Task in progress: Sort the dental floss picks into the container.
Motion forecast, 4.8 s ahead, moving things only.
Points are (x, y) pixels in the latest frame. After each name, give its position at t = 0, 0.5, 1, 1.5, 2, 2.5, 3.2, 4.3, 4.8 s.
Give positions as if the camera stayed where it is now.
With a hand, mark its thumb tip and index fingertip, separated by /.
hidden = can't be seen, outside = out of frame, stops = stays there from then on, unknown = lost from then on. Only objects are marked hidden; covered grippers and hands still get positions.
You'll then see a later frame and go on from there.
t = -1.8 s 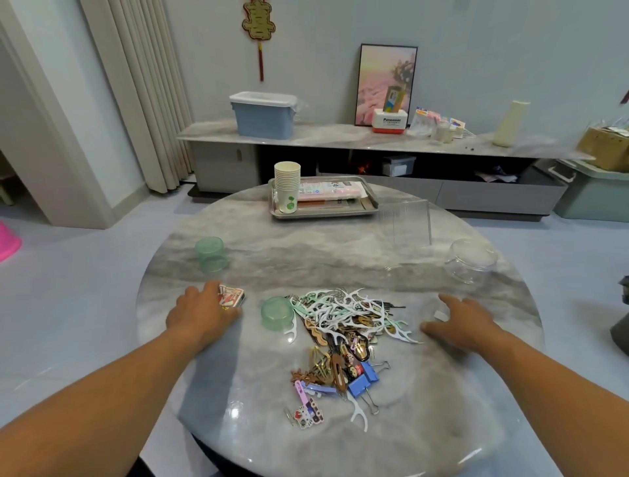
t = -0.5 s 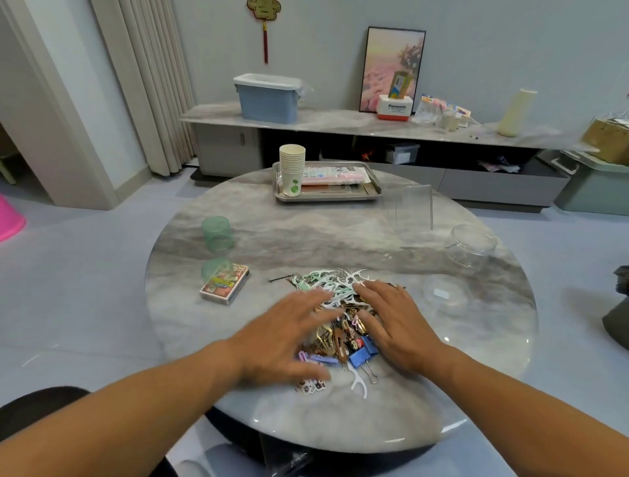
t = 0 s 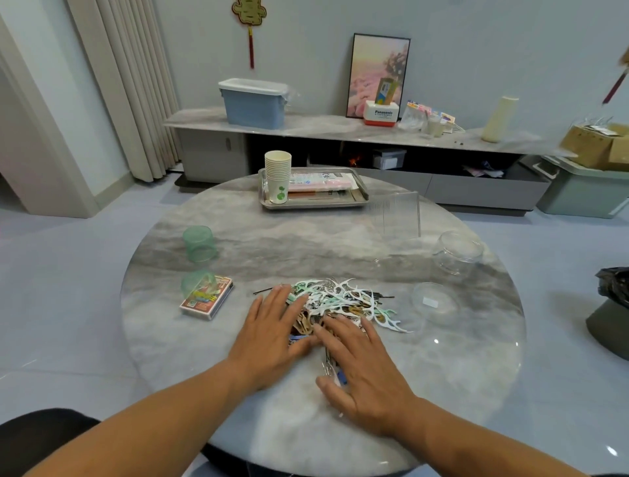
clear ribbed divided organizer: (395, 216) (395, 216) (395, 216) (395, 216) (395, 216) (393, 212) (342, 202) (282, 231) (278, 228)
clear round jar: (457, 253) (457, 253) (457, 253) (457, 253) (457, 253) (457, 253) (457, 253) (369, 240) (359, 246)
pile of floss picks and assorted clips: (329, 317) (328, 319) (329, 328) (327, 338) (331, 331) stops
left hand: (315, 334)/(305, 292) (307, 289)/(293, 270) (327, 295)/(326, 272) (342, 297)/(346, 277) (331, 259)/(325, 239) (335, 254)/(325, 236) (338, 197)/(329, 211) (264, 233)/(284, 196) (338, 261)/(349, 242)
right hand: (321, 373)/(318, 323) (360, 282)/(374, 263) (349, 293)/(343, 284) (354, 290)/(339, 286) (376, 234)/(401, 208) (381, 211)/(419, 184) (342, 203)/(348, 216) (370, 244)/(357, 234) (428, 253)/(435, 247)

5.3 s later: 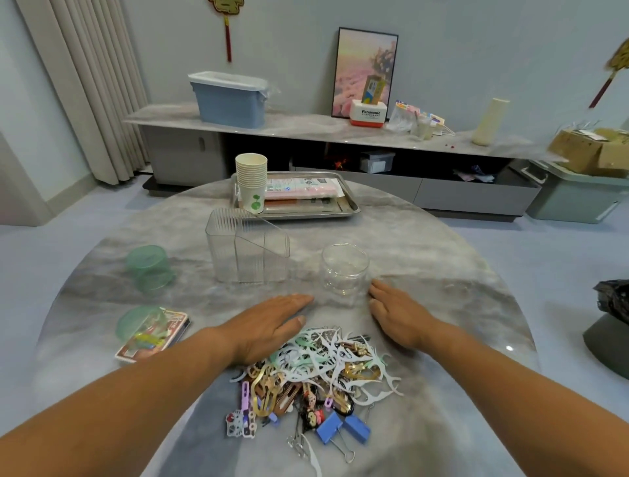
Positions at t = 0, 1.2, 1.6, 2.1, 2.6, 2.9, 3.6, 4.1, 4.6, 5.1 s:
clear ribbed divided organizer: (247, 248) (247, 248) (247, 248) (251, 254) (282, 295) (281, 303) stops
pile of floss picks and assorted clips: (310, 379) (306, 422) (297, 421) (293, 416) (294, 424) stops
bunch of white and green floss picks: hidden hidden hidden hidden hidden hidden hidden (295, 336) (302, 356) (274, 351)
left hand: (303, 318)/(313, 293) (256, 389)/(263, 354) (272, 313)/(272, 269) (251, 273)/(286, 261) (315, 316)/(332, 305) (330, 414)/(330, 366) (306, 385)/(306, 376) (290, 345)/(291, 357) (298, 363)/(302, 370) (269, 364)/(277, 368)
right hand: (373, 300)/(372, 290) (350, 389)/(359, 357) (354, 329)/(351, 311) (316, 351)/(302, 334) (337, 368)/(325, 343) (369, 383)/(355, 365) (309, 436)/(317, 365) (308, 395)/(321, 353) (314, 352)/(314, 356) (313, 386)/(314, 369)

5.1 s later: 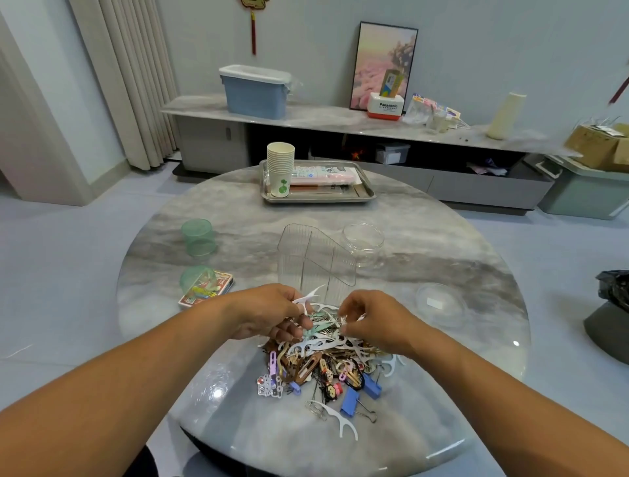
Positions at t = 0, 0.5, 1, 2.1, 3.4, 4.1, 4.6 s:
bunch of white and green floss picks: (308, 299) (299, 293) (290, 297) (310, 315) (321, 290) (320, 297) (322, 301)
left hand: (304, 308)/(309, 313) (296, 309)/(304, 307) (299, 300)/(301, 303) (308, 264)/(325, 311) (307, 308)/(319, 297) (310, 297)/(322, 298) (322, 293)/(332, 299)
right hand: (339, 327)/(339, 315) (320, 346)/(299, 318) (316, 321)/(322, 320) (328, 312)/(315, 293) (346, 275)/(335, 283) (341, 282)/(344, 290) (330, 283)/(343, 292)

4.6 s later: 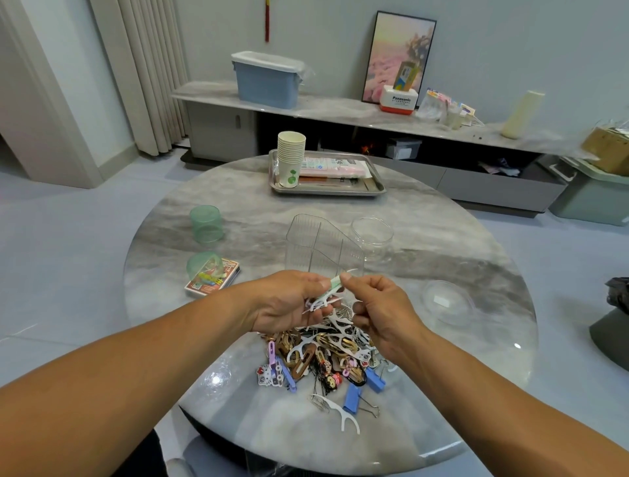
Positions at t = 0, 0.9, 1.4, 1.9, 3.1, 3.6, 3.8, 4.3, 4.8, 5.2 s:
bunch of white and green floss picks: (329, 292) (333, 280) (329, 287) (331, 281) (323, 277) (328, 281) (328, 285) (322, 281) (332, 281) (332, 277)
left hand: (330, 284)/(339, 291) (337, 297)/(346, 296) (346, 316)/(357, 298) (343, 302)/(350, 291) (349, 305)/(338, 308) (353, 299)/(340, 306) (356, 302)/(335, 312) (341, 322)/(339, 294) (358, 316)/(363, 301) (341, 325)/(342, 282)
right hand: (339, 274)/(351, 284) (335, 282)/(339, 274) (327, 282)/(328, 286) (327, 277)/(328, 286) (329, 268)/(318, 276) (333, 269)/(332, 261) (334, 267)/(332, 261) (362, 259)/(357, 265) (329, 280)/(342, 263) (320, 280)/(320, 291)

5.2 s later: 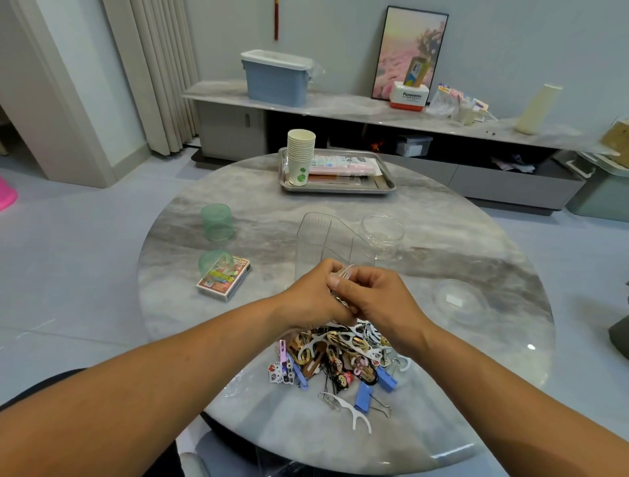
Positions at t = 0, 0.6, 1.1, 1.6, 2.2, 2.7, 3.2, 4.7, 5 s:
green translucent container: (216, 219) (223, 218) (225, 219) (306, 234) (320, 253) (283, 288) (251, 298) (254, 282) (254, 282)
bunch of white and green floss picks: (342, 275) (371, 240) (367, 226) (357, 213) (317, 256) (284, 273) (248, 292) hidden hidden
left hand: (351, 324)/(352, 280) (239, 220)/(222, 202) (238, 215)/(226, 200) (289, 198)/(302, 236) (305, 222)/(323, 250) (290, 303)/(287, 275) (258, 317)/(258, 275) (326, 302)/(323, 254) (332, 295)/(328, 269)
right hand: (330, 278)/(331, 289) (374, 230)/(371, 246) (369, 216)/(364, 226) (363, 203)/(358, 221) (370, 229)/(356, 241) (358, 291)/(356, 282) (332, 307)/(325, 273) (340, 289)/(346, 291) (349, 288)/(351, 291)

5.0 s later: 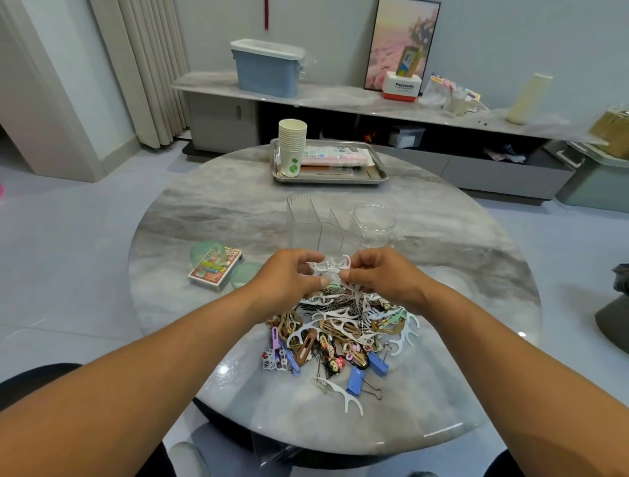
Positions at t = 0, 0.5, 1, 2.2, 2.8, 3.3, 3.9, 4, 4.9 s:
bunch of white floss picks: (331, 266) (319, 276) (334, 274) (327, 273) (333, 267) (338, 262) (330, 272) (333, 270) (327, 270)
left hand: (325, 283)/(321, 257) (305, 280)/(311, 284) (335, 295)/(347, 288) (313, 284)/(323, 280) (324, 290)/(338, 283) (324, 278)/(337, 267) (335, 290)/(346, 288) (331, 290)/(344, 288) (335, 288)/(337, 294)
right hand: (342, 275)/(343, 279) (360, 271)/(363, 281) (337, 270)/(333, 271) (362, 256)/(362, 255) (326, 281)/(287, 246) (357, 223)/(375, 223) (331, 257)/(329, 273) (347, 248)/(332, 269) (340, 253)/(331, 249)

